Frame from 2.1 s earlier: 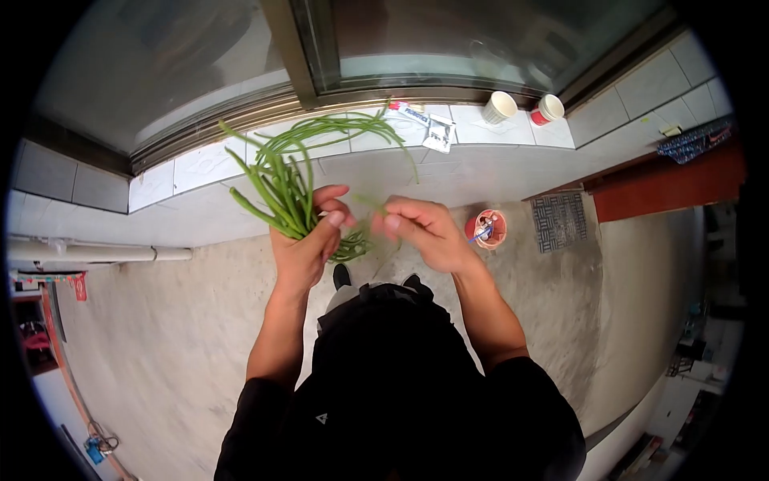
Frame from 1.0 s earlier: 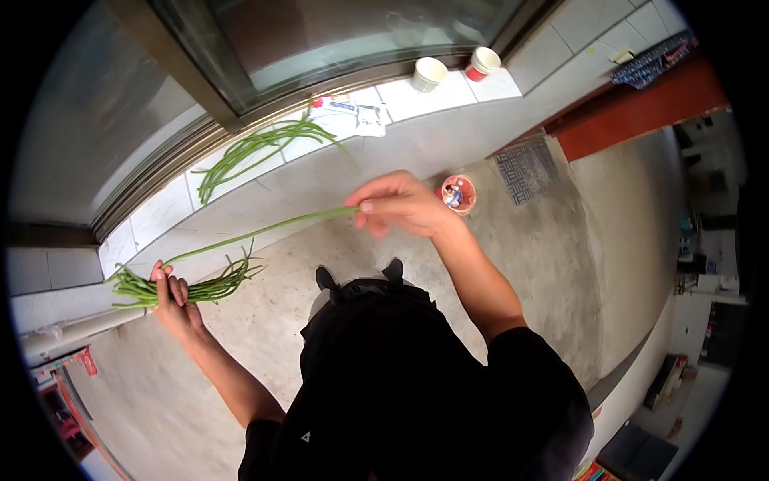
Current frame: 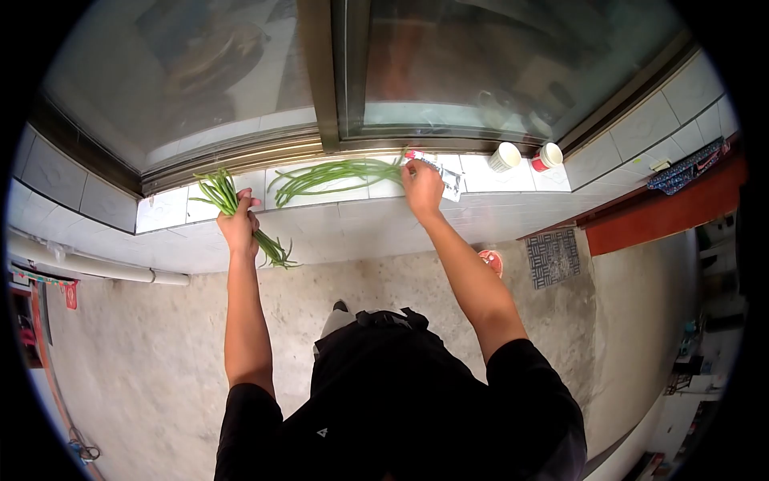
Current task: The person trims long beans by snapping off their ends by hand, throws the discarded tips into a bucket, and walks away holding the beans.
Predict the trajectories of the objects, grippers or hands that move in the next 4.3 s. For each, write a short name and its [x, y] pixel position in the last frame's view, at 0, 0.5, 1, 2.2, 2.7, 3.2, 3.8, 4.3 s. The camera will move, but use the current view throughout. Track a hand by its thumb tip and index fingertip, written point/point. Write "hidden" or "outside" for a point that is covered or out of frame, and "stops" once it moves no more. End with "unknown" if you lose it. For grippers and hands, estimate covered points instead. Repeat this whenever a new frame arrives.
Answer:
bunch of long green beans: [239, 216] [322, 268] [347, 285] [297, 274] [228, 275] [230, 245] [232, 221] [307, 261]
single long green bean: hidden hidden [407, 259] [376, 268] [358, 258] [349, 205] [347, 170] hidden
left hand: [247, 195]/[248, 192] [346, 261]/[342, 261] [360, 277]/[366, 291] [329, 252]/[330, 244] [213, 244]/[216, 236] [240, 220]/[239, 219] [239, 199]/[241, 196] [327, 251]/[330, 252]
right hand: [406, 170]/[409, 170] [351, 245]/[351, 240] [452, 215]/[444, 218] [418, 289]/[409, 283] [463, 272]/[453, 270] [444, 202]/[439, 199] [420, 173]/[418, 170] [412, 211]/[409, 205]

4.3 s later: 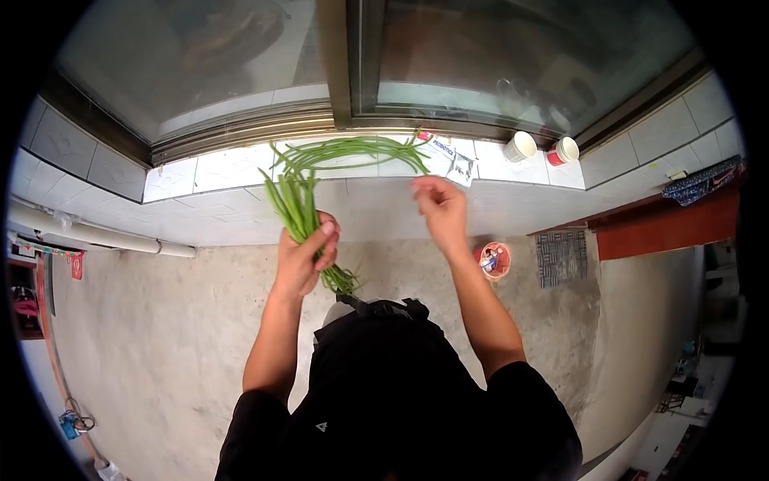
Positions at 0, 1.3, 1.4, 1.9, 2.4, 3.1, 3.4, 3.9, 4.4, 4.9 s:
bunch of long green beans: [308, 232] [318, 252] [295, 245] [366, 278] [396, 268] [388, 271] [378, 273] [385, 280] [385, 278] [380, 289]
single long green bean: hidden [422, 217] [417, 228] [435, 272] [439, 275] [452, 329] [451, 315] [494, 258] [423, 284] [458, 342]
left hand: [328, 223]/[332, 225] [332, 231]/[326, 248] [311, 229]/[303, 241] [399, 271]/[401, 256] [422, 279]/[422, 265] [426, 277]/[426, 268] [416, 281]/[415, 270] [416, 296]/[415, 285] [414, 289]/[416, 283] [419, 296]/[421, 287]
right hand: [420, 191]/[418, 185] [443, 251]/[446, 240] [446, 254]/[449, 245] [441, 280]/[439, 268] [453, 279]/[461, 280] [450, 273]/[446, 271] [449, 282]/[439, 269] [442, 295]/[444, 286] [440, 295]/[442, 282] [445, 288]/[434, 286]

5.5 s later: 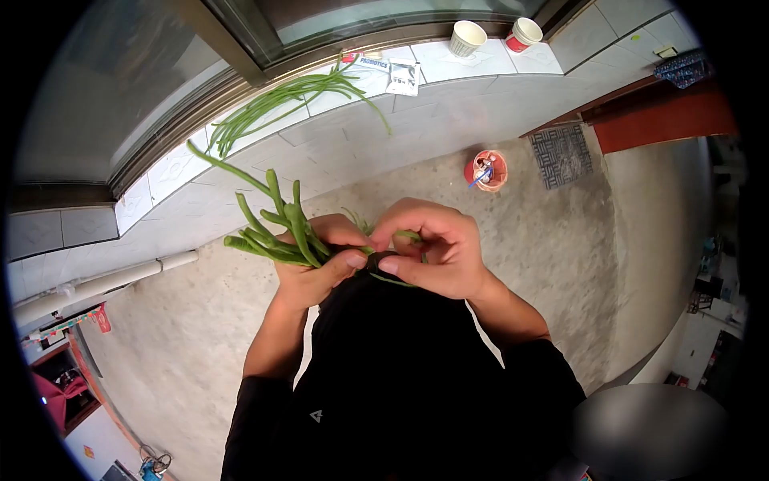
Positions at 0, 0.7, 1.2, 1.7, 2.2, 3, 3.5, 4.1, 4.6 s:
bunch of long green beans: [300, 248] [386, 216] [391, 200] [364, 192] [217, 218] [206, 233] [211, 201] [201, 208] [200, 226]
single long green bean: [390, 280] [456, 218] [438, 198] [423, 195] [361, 162] [274, 122] [196, 139] [224, 150] [223, 157]
left hand: [360, 254]/[364, 245] [421, 221]/[424, 225] [418, 209]/[417, 196] [389, 198]/[401, 185] [227, 202]/[223, 181] [217, 222]/[218, 212] [213, 183]/[218, 169] [208, 192]/[211, 187] [207, 211]/[210, 202]
right hand: [389, 262]/[378, 240] [474, 220]/[477, 208] [546, 164]/[549, 166] [445, 183]/[441, 167] [303, 134]/[301, 129] [232, 67]/[248, 83] [192, 41]/[189, 88] [222, 109]/[217, 101] [209, 120]/[212, 141]

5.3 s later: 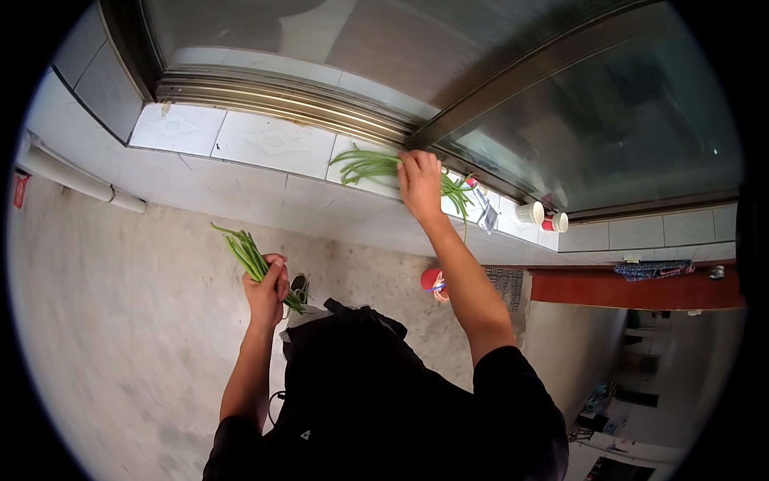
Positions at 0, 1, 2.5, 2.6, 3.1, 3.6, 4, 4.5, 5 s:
bunch of long green beans: [260, 272] [338, 190] [302, 263] [320, 273] [419, 290] [465, 301] [491, 301] [486, 297] [427, 280]
left hand: [279, 261]/[281, 259] [354, 188]/[350, 185] [323, 257]/[321, 255] [340, 269]/[340, 267] [433, 299]/[431, 301] [471, 310]/[466, 316] [500, 306]/[491, 314] [494, 302]/[484, 313] [440, 277]/[433, 291]
right hand: [403, 167]/[404, 157] [365, 184]/[363, 177] [391, 212]/[389, 199] [384, 245]/[381, 233] [435, 302]/[435, 297] [494, 307]/[493, 306] [488, 299]/[486, 296] [500, 299]/[498, 296] [533, 282]/[528, 279]

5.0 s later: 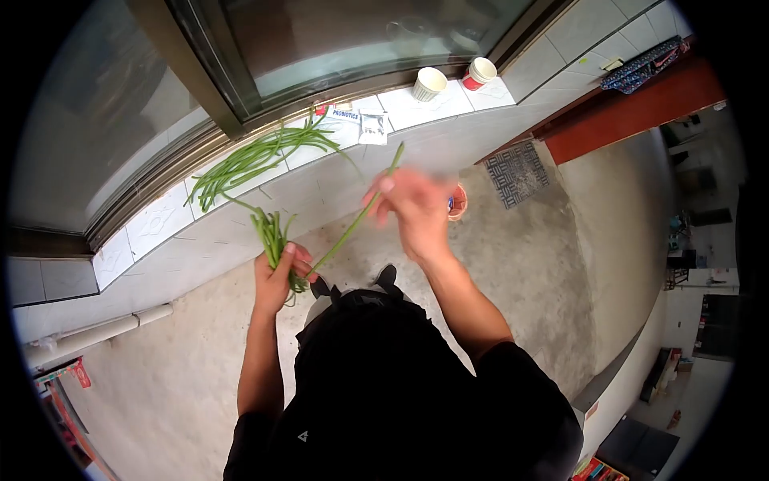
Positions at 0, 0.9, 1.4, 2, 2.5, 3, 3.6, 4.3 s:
bunch of long green beans: [280, 256] [264, 282] [208, 275] [179, 224] [166, 260] [289, 260] [285, 271] [236, 290]
single long green bean: [351, 228] [362, 217] [319, 196] [249, 154] hidden hidden hidden hidden
single long green bean: hidden hidden hidden hidden hidden [311, 233] [352, 227] [326, 220]
left hand: [291, 244]/[301, 260] [283, 275]/[290, 277] [227, 258]/[227, 255] [185, 200]/[186, 206] [169, 239]/[182, 247] [305, 254]/[317, 270] [297, 259]/[316, 253] [252, 281]/[255, 273]
right hand: [382, 184]/[374, 184] [461, 152]/[451, 147] [411, 165]/[411, 158] [312, 126]/[320, 120] [319, 144]/[320, 135] [310, 239]/[308, 233] [432, 169]/[426, 173] [405, 165]/[399, 160]

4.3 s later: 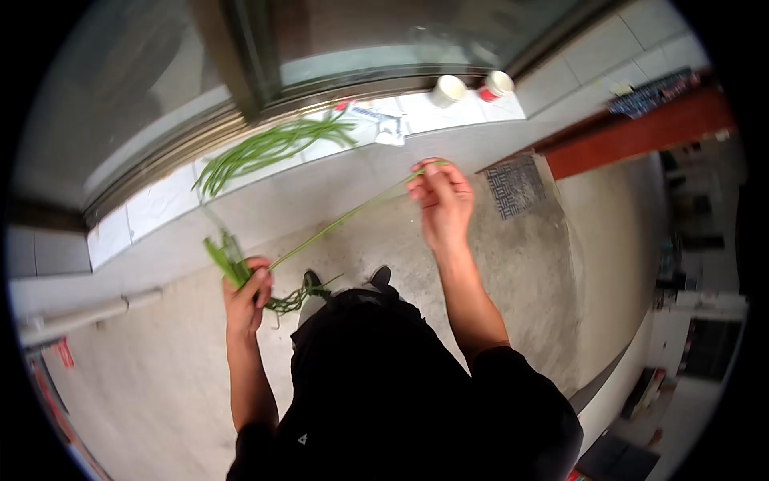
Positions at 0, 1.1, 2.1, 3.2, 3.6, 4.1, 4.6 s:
bunch of long green beans: [245, 279] [250, 260] [483, 356] [494, 372] [434, 353] [337, 303] [269, 271]
single long green bean: hidden hidden hidden [499, 374] [467, 355] [410, 317] [332, 261]
left hand: [263, 270]/[267, 262] [267, 256]/[262, 253] [494, 359]/[486, 349] [498, 377]/[496, 376] [447, 356]/[447, 352] [361, 302]/[362, 299] [291, 255]/[288, 249]
right hand: [431, 167]/[426, 162] [401, 247]/[402, 246] [507, 375]/[506, 371] [498, 374]/[497, 373] [485, 316]/[481, 314] [450, 238]/[448, 230] [366, 268]/[361, 270]

